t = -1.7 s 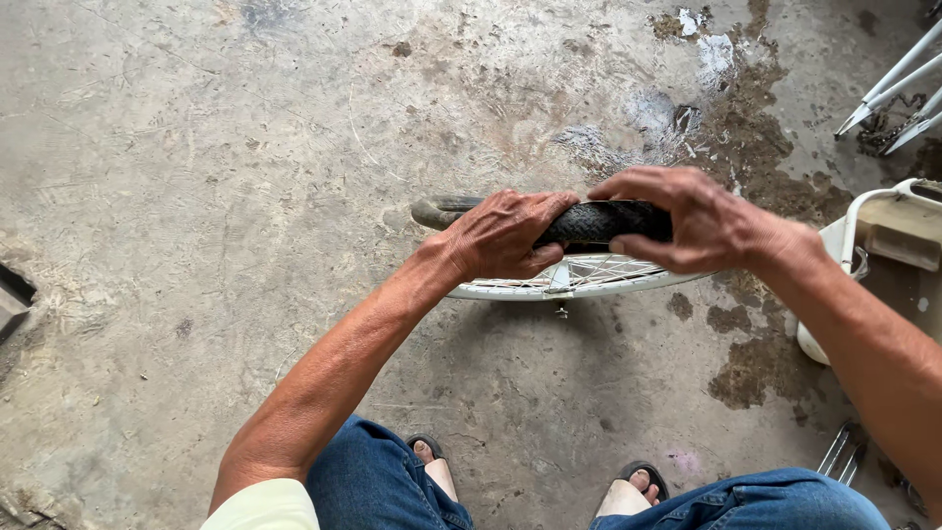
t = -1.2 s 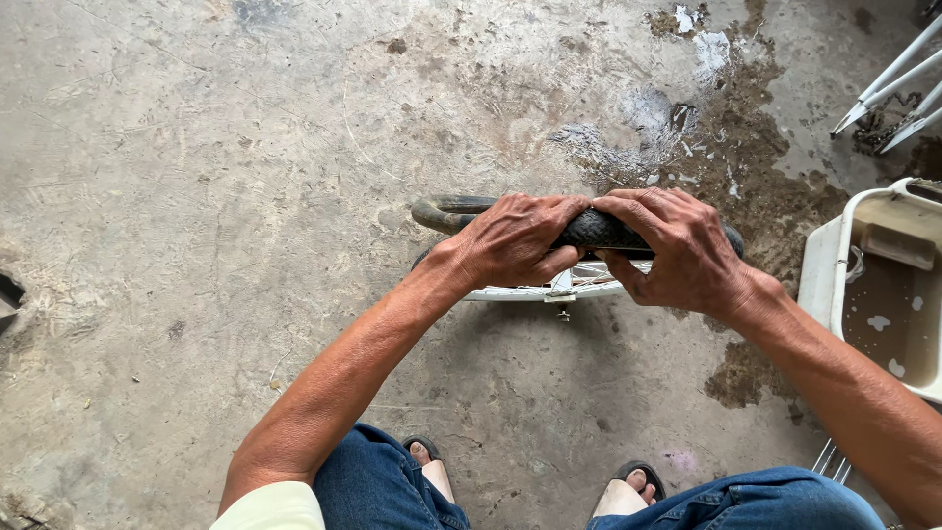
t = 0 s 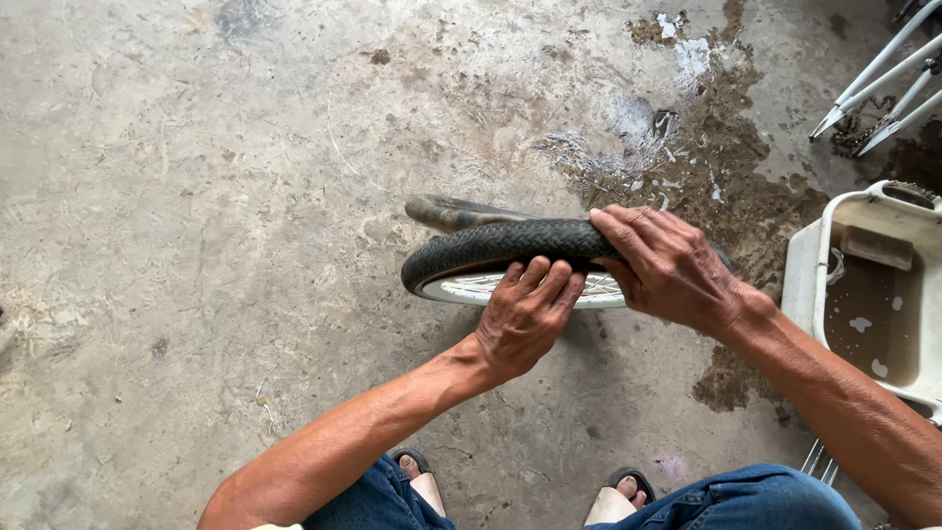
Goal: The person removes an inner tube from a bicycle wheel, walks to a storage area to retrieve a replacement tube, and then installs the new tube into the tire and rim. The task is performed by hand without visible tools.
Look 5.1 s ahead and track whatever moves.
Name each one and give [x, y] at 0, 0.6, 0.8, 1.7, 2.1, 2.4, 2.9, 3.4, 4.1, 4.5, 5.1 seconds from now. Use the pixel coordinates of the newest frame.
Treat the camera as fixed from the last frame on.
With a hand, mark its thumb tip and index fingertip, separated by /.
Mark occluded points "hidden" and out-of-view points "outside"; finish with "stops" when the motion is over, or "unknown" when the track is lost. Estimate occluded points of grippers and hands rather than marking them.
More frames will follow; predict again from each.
white spoked bicycle wheel with black tire: [565, 265] [562, 269] [561, 268] [555, 265] [553, 265] [552, 265] [554, 269] [557, 268] [559, 262] [554, 280] [541, 315]
black rubber inner tube: [471, 213] [487, 214] [486, 213] [474, 211] [467, 207] [468, 204] [475, 209] [474, 204] [476, 187] [456, 199] [504, 233]
left hand: [558, 301]/[575, 267] [553, 300]/[568, 277] [557, 297]/[569, 274] [572, 293]/[577, 275] [568, 290]/[577, 271] [568, 287]/[574, 268] [551, 299]/[565, 278] [554, 293]/[556, 286] [566, 269]/[566, 255] [547, 265]/[557, 232] [507, 339]/[523, 309]
right hand: [601, 258]/[596, 212] [590, 265]/[584, 224] [593, 264]/[588, 221] [621, 272]/[594, 227] [612, 263]/[593, 221] [614, 265]/[596, 219] [611, 274]/[592, 230] [611, 278]/[592, 228] [595, 265]/[594, 212] [577, 296]/[576, 249] [579, 325]/[554, 314]

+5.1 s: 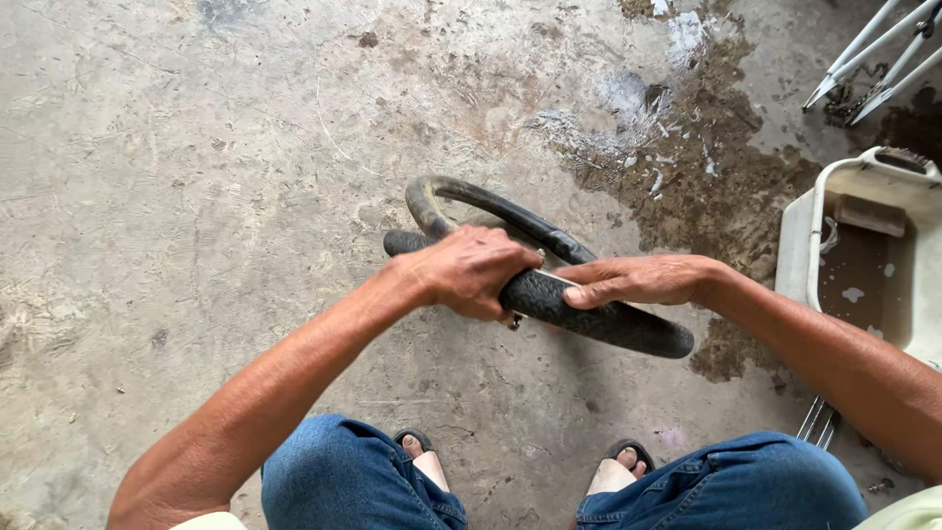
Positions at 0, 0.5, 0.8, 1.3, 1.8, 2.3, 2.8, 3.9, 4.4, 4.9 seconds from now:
white spoked bicycle wheel with black tire: [537, 291] [527, 205] [516, 168] [502, 202] [505, 238] [513, 253] stops
black rubber inner tube: [497, 211] [402, 145] [497, 127] [486, 186] [489, 221] [496, 233] [497, 237] [504, 234] [532, 231] [534, 235]
left hand: [503, 316]/[519, 286] [492, 208]/[503, 184] [480, 209]/[481, 195] [479, 276]/[480, 268] [490, 364]/[494, 324] [497, 375]/[500, 359] [503, 384]/[507, 372] [504, 344]/[502, 345] [473, 281]/[474, 279] [421, 278]/[387, 268]
right hand: [574, 299]/[550, 292] [555, 220]/[569, 217] [522, 228]/[510, 202] [513, 292]/[493, 262] [517, 359]/[519, 322] [539, 382]/[535, 350] [541, 372]/[536, 366] [514, 379]/[507, 355] [503, 344]/[483, 321] [475, 254]/[476, 239]

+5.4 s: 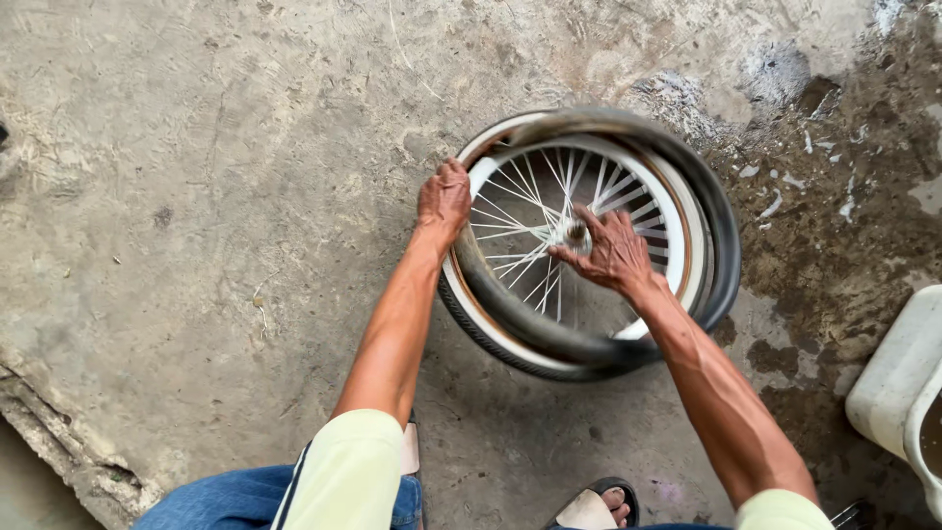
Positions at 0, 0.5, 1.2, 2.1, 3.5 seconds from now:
white spoked bicycle wheel with black tire: [574, 241] [576, 276] stops
black rubber inner tube: [596, 238] [598, 287] [599, 292] stops
left hand: [452, 169]/[446, 147] [510, 155]/[515, 128] [529, 155]/[531, 126] [554, 155]/[570, 153] [574, 161]/[582, 153]
right hand: [546, 247]/[571, 212] [591, 202]/[593, 192] [561, 186]/[544, 144] [569, 183]/[565, 139] [586, 174]/[572, 138]

